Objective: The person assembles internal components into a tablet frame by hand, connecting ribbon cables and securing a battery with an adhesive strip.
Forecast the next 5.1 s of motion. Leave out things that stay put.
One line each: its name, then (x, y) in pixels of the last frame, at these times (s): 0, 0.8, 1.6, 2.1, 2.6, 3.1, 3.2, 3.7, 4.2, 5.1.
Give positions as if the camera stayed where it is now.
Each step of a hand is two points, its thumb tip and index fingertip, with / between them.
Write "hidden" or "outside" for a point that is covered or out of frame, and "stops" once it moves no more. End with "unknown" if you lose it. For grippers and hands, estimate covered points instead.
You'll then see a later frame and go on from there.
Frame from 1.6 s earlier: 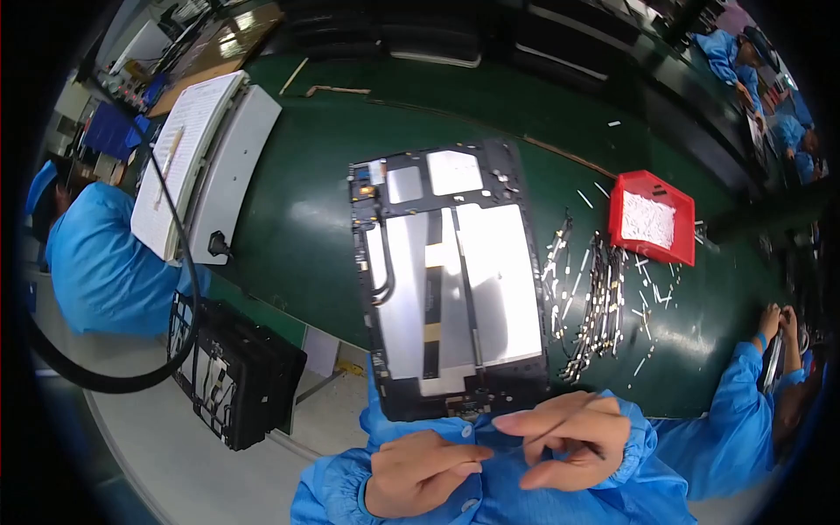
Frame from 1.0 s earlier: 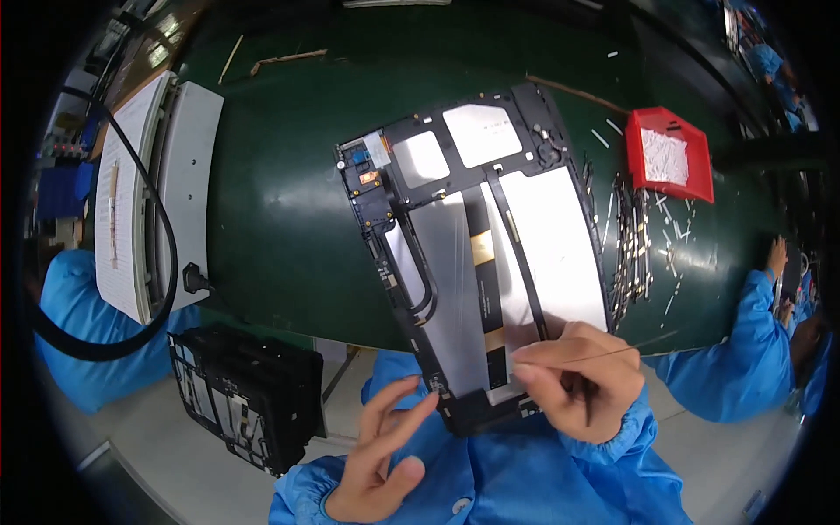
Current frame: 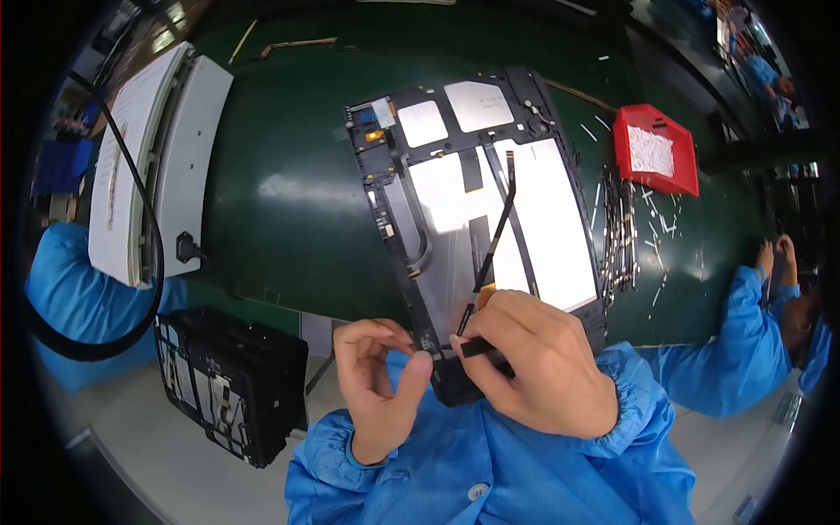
thin black ribbon cable: (491, 252) (489, 246) (438, 247) (428, 389) (442, 380) (411, 393) (392, 424) (416, 339) (437, 325) (454, 289)
small black pry tool: (478, 346) (475, 349) (457, 357) (461, 370) (500, 432) hidden hidden hidden hidden hidden
white adhesive backing strip: hidden hidden hidden (446, 363) (604, 246) (686, 162) hidden hidden hidden hidden
left hand: (428, 359)/(389, 330) (415, 353)/(400, 326) (427, 357)/(407, 345) (418, 395)/(411, 376) (432, 407)/(426, 390) (438, 379)/(425, 374) (436, 386)/(415, 385) (439, 329)/(431, 314) (439, 325)/(425, 313) (453, 275)/(453, 263)
right hand: (474, 356)/(479, 336) (470, 358)/(472, 339) (465, 366)/(460, 337) (445, 379)/(448, 345) (461, 415)/(440, 396) (705, 164)/(706, 159) (707, 155)/(709, 151) (486, 371)/(466, 340) (484, 375)/(463, 348) (482, 376)/(459, 351)

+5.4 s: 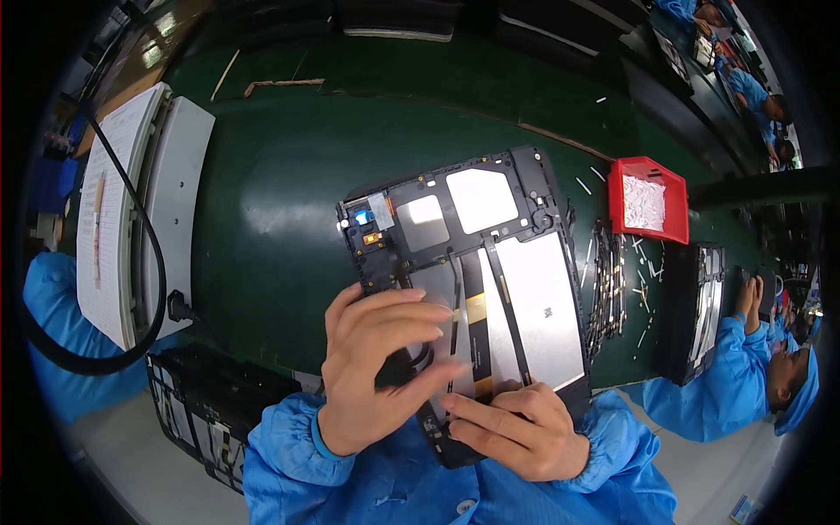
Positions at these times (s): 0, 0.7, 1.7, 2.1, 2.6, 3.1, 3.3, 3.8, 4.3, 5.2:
black tablet frame with silver panels: (470, 297) (470, 297) (628, 141) outside outside hidden hidden hidden hidden hidden
thin black ribbon cable: (455, 331) (445, 339) (591, 155) hidden hidden hidden hidden hidden hidden hidden
thin black ribbon cable: hidden hidden hidden hidden hidden hidden hidden (630, 315) (614, 356) (511, 356)
small black pry tool: hidden hidden hidden hidden hidden (609, 325) (597, 319) (639, 346) (598, 364) (471, 401)
white adhesive backing strip: hidden hidden hidden hidden hidden hidden hidden (607, 347) (599, 373) hidden
left hand: (460, 371)/(447, 325) (425, 421)/(448, 325) (385, 429)/(351, 315) (384, 362)/(362, 322) (376, 362)/(367, 334) (315, 386)/(314, 343) (331, 442)/(320, 404) (556, 434)/(567, 406) (588, 390)/(592, 402) (432, 465)/(437, 427)
right hand: (476, 437)/(465, 423) (443, 487)/(446, 420) (725, 218)/(702, 155) outside outside (604, 324)/(611, 320) (594, 322)/(600, 320) (621, 332)/(620, 332) (616, 368)/(610, 363) (463, 409)/(464, 393)

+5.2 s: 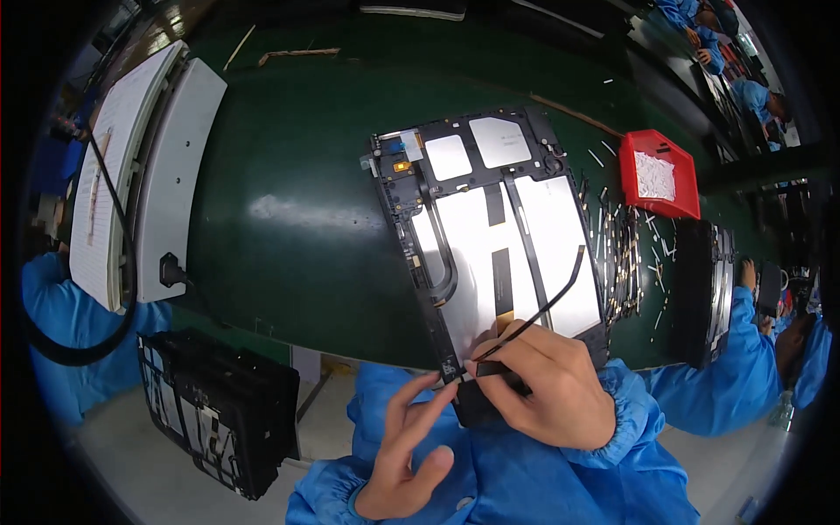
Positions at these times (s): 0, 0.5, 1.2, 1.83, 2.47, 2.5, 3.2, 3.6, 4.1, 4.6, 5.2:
thin black ribbon cable: (535, 315) (522, 310) (491, 288) (423, 434) (464, 406) (464, 403) (412, 439) (421, 352) (442, 340) (468, 320) (469, 274)
small black pry tool: (492, 369) (491, 377) (475, 381) (485, 401) (525, 427) (526, 434) hidden hidden hidden hidden hidden
white adhesive backing strip: hidden hidden hidden (434, 420) (464, 418) (464, 418) hidden hidden hidden hidden hidden
left hand: (447, 446)/(451, 404) (406, 430)/(458, 403) (436, 388)/(426, 378) (434, 382)/(425, 378) (457, 430)/(455, 410) (459, 431)/(457, 411) (447, 393)/(438, 390) (447, 347)/(440, 337) (448, 339)/(443, 326) (467, 304)/(473, 294) (476, 300)/(452, 259)
right hand: (483, 378)/(484, 359) (486, 385)/(488, 363) (481, 388)/(479, 369) (472, 413)/(453, 389) (491, 425)/(468, 400) (493, 420)/(470, 394) (687, 201)/(691, 186) (497, 391)/(497, 368) (494, 390)/(478, 366) (494, 397)/(474, 373) (487, 396)/(481, 379)

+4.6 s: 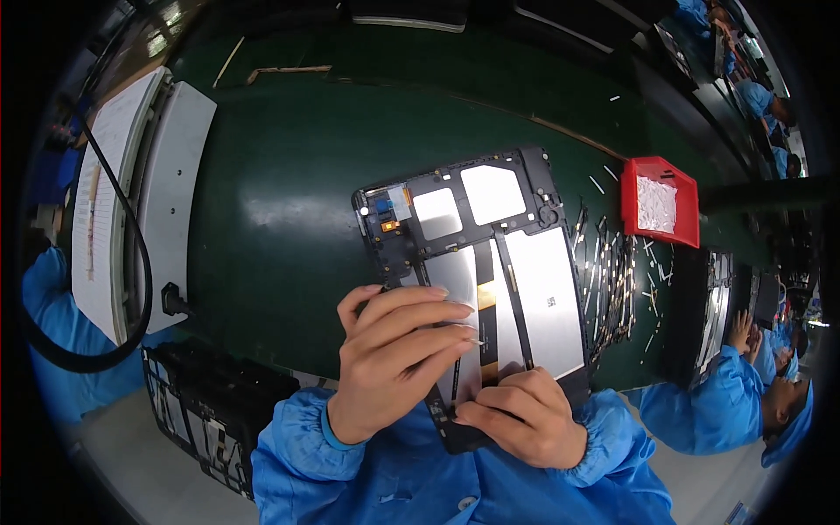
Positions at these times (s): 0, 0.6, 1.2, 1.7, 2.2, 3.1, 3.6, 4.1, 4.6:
black tablet frame with silver panels: (478, 289) (478, 289) (478, 289) (478, 289) (479, 300) outside outside hidden hidden
thin black ribbon cable: (458, 361) (461, 318) (460, 324) (457, 332) (451, 325) hidden hidden hidden hidden
small black pry tool: hidden hidden hidden hidden hidden hidden hidden (611, 323) (593, 314)
left hand: (458, 345)/(463, 338) (467, 344)/(444, 307) (454, 407)/(451, 299) (375, 417)/(352, 303) (421, 407)/(407, 328) (387, 365)/(378, 341) (381, 360)/(384, 349) (366, 354)/(365, 340) (344, 378)/(332, 356)
right hand: (481, 427)/(463, 407) (474, 425)/(470, 411) (460, 450)/(460, 381) (466, 464)/(478, 381) (562, 344)/(569, 294) outside outside (602, 322)/(615, 314) (592, 319)/(601, 321)

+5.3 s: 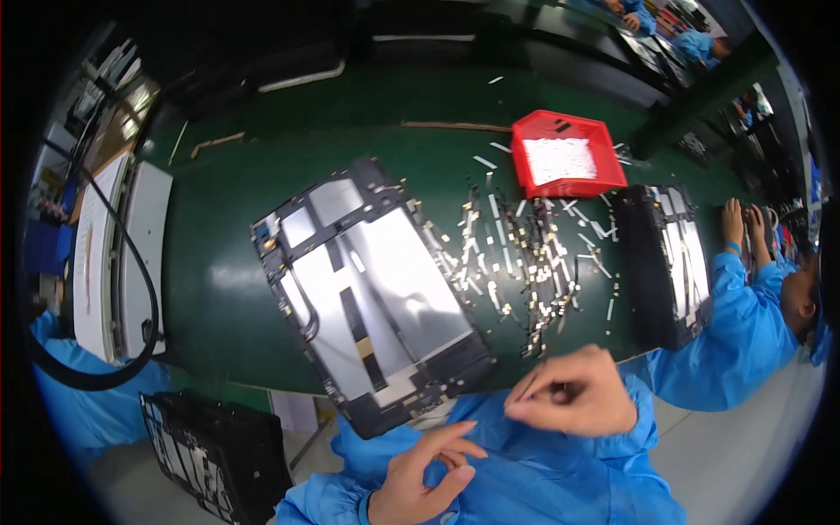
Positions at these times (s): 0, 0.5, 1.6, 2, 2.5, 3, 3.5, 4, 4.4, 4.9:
thin black ribbon cable: (538, 371) (414, 360) (405, 322) (393, 306) (394, 309) (397, 310) (384, 312) (359, 312) (358, 317) (327, 438)
small black pry tool: (564, 391) (402, 378) (381, 389) (381, 387) (380, 385) (380, 394) (380, 389) (375, 389) (375, 390) (364, 419)
left hand: (473, 465)/(471, 428) (351, 455)/(349, 409) (358, 399)/(342, 393) (349, 400)/(341, 393) (353, 404)/(344, 395) (354, 403)/(344, 395) (353, 406)/(344, 398) (353, 403)/(343, 397) (356, 396)/(341, 397) (342, 416)/(347, 407)
right hand: (515, 413)/(513, 404) (374, 388)/(380, 378) (370, 393)/(374, 379) (373, 397)/(377, 382) (371, 396)/(379, 384) (374, 401)/(381, 391) (381, 398)/(370, 387) (378, 396)/(368, 384) (374, 397)/(370, 384) (351, 429)/(347, 403)

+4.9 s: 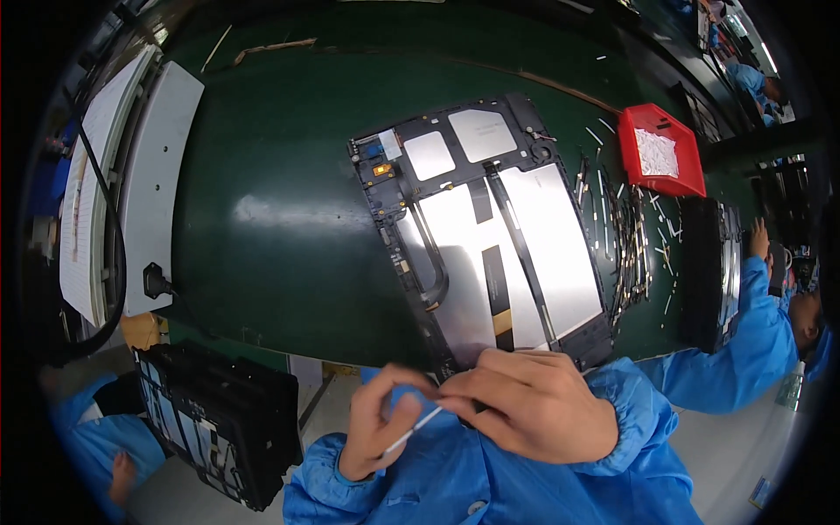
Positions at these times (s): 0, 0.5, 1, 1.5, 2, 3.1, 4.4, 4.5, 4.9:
thin black ribbon cable: (415, 428) (444, 403) (462, 410) (486, 371) (444, 354) (471, 324) (460, 277) (465, 265) (461, 285)
small black pry tool: (479, 406) (508, 392) (523, 410) hidden hidden hidden hidden hidden hidden
white adhesive backing strip: (428, 417) (462, 382) (467, 388) hidden hidden hidden hidden hidden hidden
left hand: (426, 397)/(426, 384) (437, 417)/(430, 403) (457, 417)/(447, 400) (477, 385)/(496, 368) (459, 345)/(456, 336) (480, 303)/(482, 289) (471, 410)/(462, 310) (474, 386)/(459, 284) (432, 375)/(429, 273)
right hand: (459, 418)/(458, 387) (465, 407)/(472, 384) (475, 418)/(467, 385) (681, 282)/(675, 262) (652, 249)/(640, 205) (502, 393)/(484, 368) (514, 391)/(497, 358) (509, 387)/(504, 341) (475, 441)/(468, 368)

